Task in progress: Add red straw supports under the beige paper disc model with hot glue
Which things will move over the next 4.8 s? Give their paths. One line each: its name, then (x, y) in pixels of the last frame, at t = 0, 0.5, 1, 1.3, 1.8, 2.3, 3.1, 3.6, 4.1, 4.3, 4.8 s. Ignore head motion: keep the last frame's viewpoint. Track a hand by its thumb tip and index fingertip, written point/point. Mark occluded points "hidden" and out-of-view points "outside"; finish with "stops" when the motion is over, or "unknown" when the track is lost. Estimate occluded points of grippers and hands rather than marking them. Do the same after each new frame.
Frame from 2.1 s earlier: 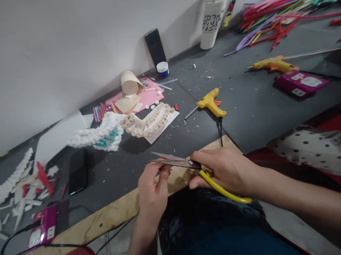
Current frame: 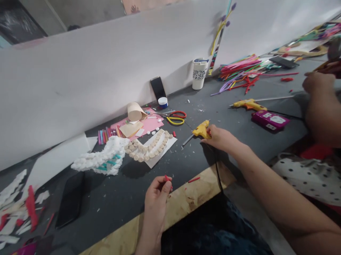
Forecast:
yellow hot glue gun: (201, 130) (200, 151) (197, 186) (199, 191) (198, 192) (198, 192) (201, 205) (201, 206) (202, 206) (202, 206) (199, 163)
short red straw piece: (168, 178) (167, 180) (162, 174) (163, 176) (163, 177) (162, 176) (159, 176) (160, 177) (160, 176) (160, 176) (150, 173)
left hand: (172, 181)/(170, 181) (167, 181)/(169, 180) (160, 176)/(162, 172) (161, 176)/(163, 172) (162, 177)/(164, 172) (162, 176)/(164, 173) (158, 169)/(162, 176) (158, 169)/(163, 176) (158, 170)/(161, 174) (158, 169)/(160, 174) (151, 172)/(150, 173)

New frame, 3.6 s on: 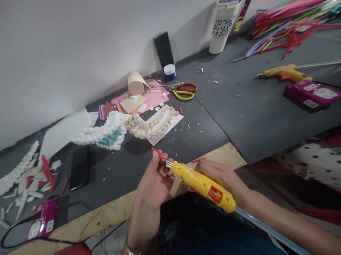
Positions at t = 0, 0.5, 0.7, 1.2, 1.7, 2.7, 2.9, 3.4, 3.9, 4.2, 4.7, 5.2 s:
yellow hot glue gun: (202, 186) (203, 186) (204, 186) (206, 142) (201, 109) (200, 113) stops
short red straw piece: (159, 154) (160, 154) (160, 154) (150, 151) (151, 144) (150, 142) stops
left hand: (158, 147)/(163, 153) (158, 148)/(161, 152) (158, 147)/(160, 152) (150, 149)/(149, 150) (153, 145)/(153, 143) (152, 142)/(152, 141) (151, 142)/(151, 141) (152, 141)/(152, 140) stops
right hand: (191, 185)/(197, 185) (191, 186)/(199, 184) (191, 184)/(200, 184) (201, 149)/(208, 147) (200, 119)/(203, 111) (162, 133)/(153, 122) (162, 132)/(150, 120) (162, 129)/(150, 119) stops

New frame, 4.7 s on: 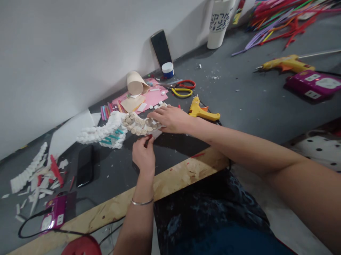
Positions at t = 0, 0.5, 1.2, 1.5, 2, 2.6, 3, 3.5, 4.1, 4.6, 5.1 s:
left hand: (151, 138)/(151, 137) (151, 138)/(151, 136) (151, 137)/(152, 136) (150, 137)/(151, 135) (151, 136)/(151, 135) (151, 136)/(151, 135) (151, 137)/(152, 135) (151, 137)/(152, 135) (145, 140)/(146, 137) (143, 148)/(145, 162) (147, 158)/(153, 161)
right hand: (161, 126)/(149, 118) (161, 126)/(150, 118) (161, 126)/(150, 118) (161, 126)/(150, 118) (161, 126)/(150, 118) (161, 126)/(150, 119) (162, 126)/(149, 118) (160, 127)/(149, 118) (163, 128)/(149, 116) (163, 147)/(170, 154) (156, 164)/(160, 168)

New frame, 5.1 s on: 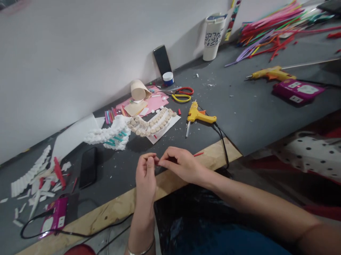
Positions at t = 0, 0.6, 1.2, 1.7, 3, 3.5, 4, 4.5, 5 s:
beige paper disc model on white base: (154, 125) (154, 125) (154, 125) (147, 131) (147, 112) (143, 106) (139, 113) (139, 120) (140, 115)
short red straw piece: (156, 137) (156, 137) (156, 137) (154, 138) (148, 120) (146, 116) (143, 122) (140, 133) (141, 129)
left hand: (151, 155)/(156, 159) (143, 163)/(142, 178) (116, 191)/(123, 202) (142, 152)/(141, 146) (143, 136)/(143, 131) (138, 142)/(139, 132) (138, 148)/(142, 139) (139, 147)/(142, 141) (139, 147)/(138, 142)
right hand: (160, 161)/(163, 165) (171, 160)/(179, 169) (133, 210)/(141, 204) (167, 131)/(148, 120) (164, 116)/(147, 100) (159, 116)/(141, 97) (160, 119)/(141, 101) (161, 123)/(135, 109) (161, 120)/(136, 105)

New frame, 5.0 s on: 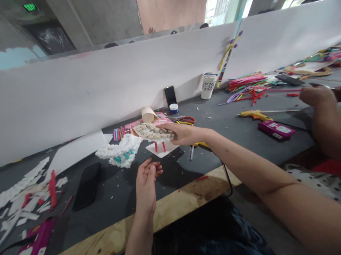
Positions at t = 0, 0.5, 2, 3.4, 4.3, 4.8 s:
beige paper disc model on white base: (158, 135) hidden (160, 151) (165, 147) stops
short red straw piece: (156, 147) hidden hidden (163, 159) stops
short red straw piece: hidden hidden hidden (177, 162) (168, 158) (168, 158)
left hand: (155, 163)/(151, 159) (153, 167)/(149, 162) (160, 172)/(159, 164) (165, 178)/(165, 178) (163, 170)/(164, 170) (164, 172)/(164, 170)

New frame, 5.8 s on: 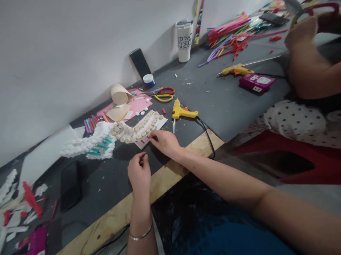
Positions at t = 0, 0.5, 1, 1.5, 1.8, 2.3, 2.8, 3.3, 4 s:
left hand: (146, 155)/(146, 154) (146, 155)/(146, 154) (146, 155)/(146, 154) (146, 155)/(146, 154) (146, 155)/(146, 154) (145, 152)/(146, 150) (142, 145)/(143, 143) (147, 140)/(145, 137) unknown

